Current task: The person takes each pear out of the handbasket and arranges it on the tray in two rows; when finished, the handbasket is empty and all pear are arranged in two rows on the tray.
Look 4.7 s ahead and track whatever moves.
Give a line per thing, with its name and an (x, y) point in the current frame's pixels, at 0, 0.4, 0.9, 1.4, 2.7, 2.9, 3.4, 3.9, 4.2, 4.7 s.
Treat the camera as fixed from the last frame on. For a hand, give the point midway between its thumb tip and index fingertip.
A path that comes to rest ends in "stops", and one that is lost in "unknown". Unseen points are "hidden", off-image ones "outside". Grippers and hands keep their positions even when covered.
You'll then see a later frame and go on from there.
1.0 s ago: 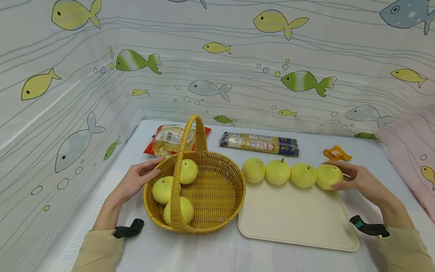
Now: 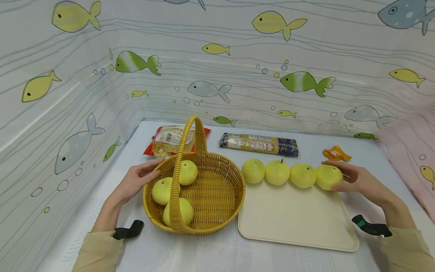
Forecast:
right hand: (326, 174) (329, 166) (324, 160) (307, 167) (217, 187) (206, 191) (182, 202) (175, 206) (177, 209) (177, 210)

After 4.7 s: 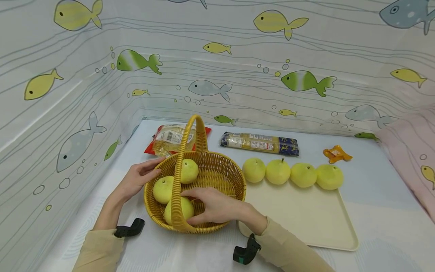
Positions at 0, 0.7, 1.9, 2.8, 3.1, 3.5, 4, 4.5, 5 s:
yellow pear: (179, 212) (181, 212) (186, 210) (187, 206) (188, 205) (191, 202) (196, 196) (208, 183) (229, 180)
right hand: (178, 209) (179, 210) (180, 212) (180, 209) (180, 207) (184, 203) (190, 195) (203, 182) (225, 178)

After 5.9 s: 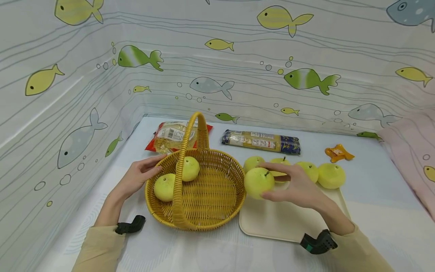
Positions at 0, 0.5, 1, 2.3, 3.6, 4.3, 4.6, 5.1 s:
yellow pear: (259, 183) (262, 187) (258, 194) stops
right hand: (257, 181) (259, 186) (254, 193) (256, 191) (265, 173) (190, 184) (174, 187) (164, 187)

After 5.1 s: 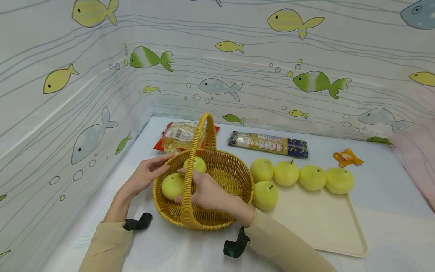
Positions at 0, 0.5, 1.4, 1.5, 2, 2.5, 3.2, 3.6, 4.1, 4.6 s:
yellow pear: (173, 187) (174, 189) (175, 198) (175, 198) (180, 200) (216, 179) (275, 172) (293, 186) (293, 197) (293, 198)
right hand: (172, 185) (171, 188) (169, 198) (169, 198) (176, 199) (211, 179) (275, 170) (294, 184) (291, 197) (292, 196)

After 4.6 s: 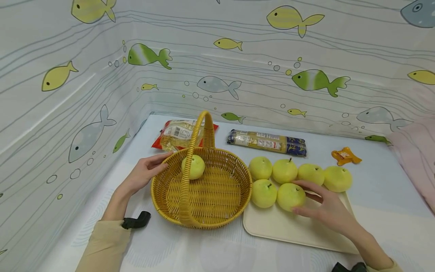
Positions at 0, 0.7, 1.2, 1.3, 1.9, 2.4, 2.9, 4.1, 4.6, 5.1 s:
yellow pear: (193, 167) (193, 167) (193, 167) (193, 167) (190, 176) (196, 174) (223, 171) (324, 193) (320, 200) hidden
right hand: (290, 195) (238, 170) (190, 165) (189, 164) (185, 173) (189, 172) (220, 169) (327, 190) (320, 198) unknown

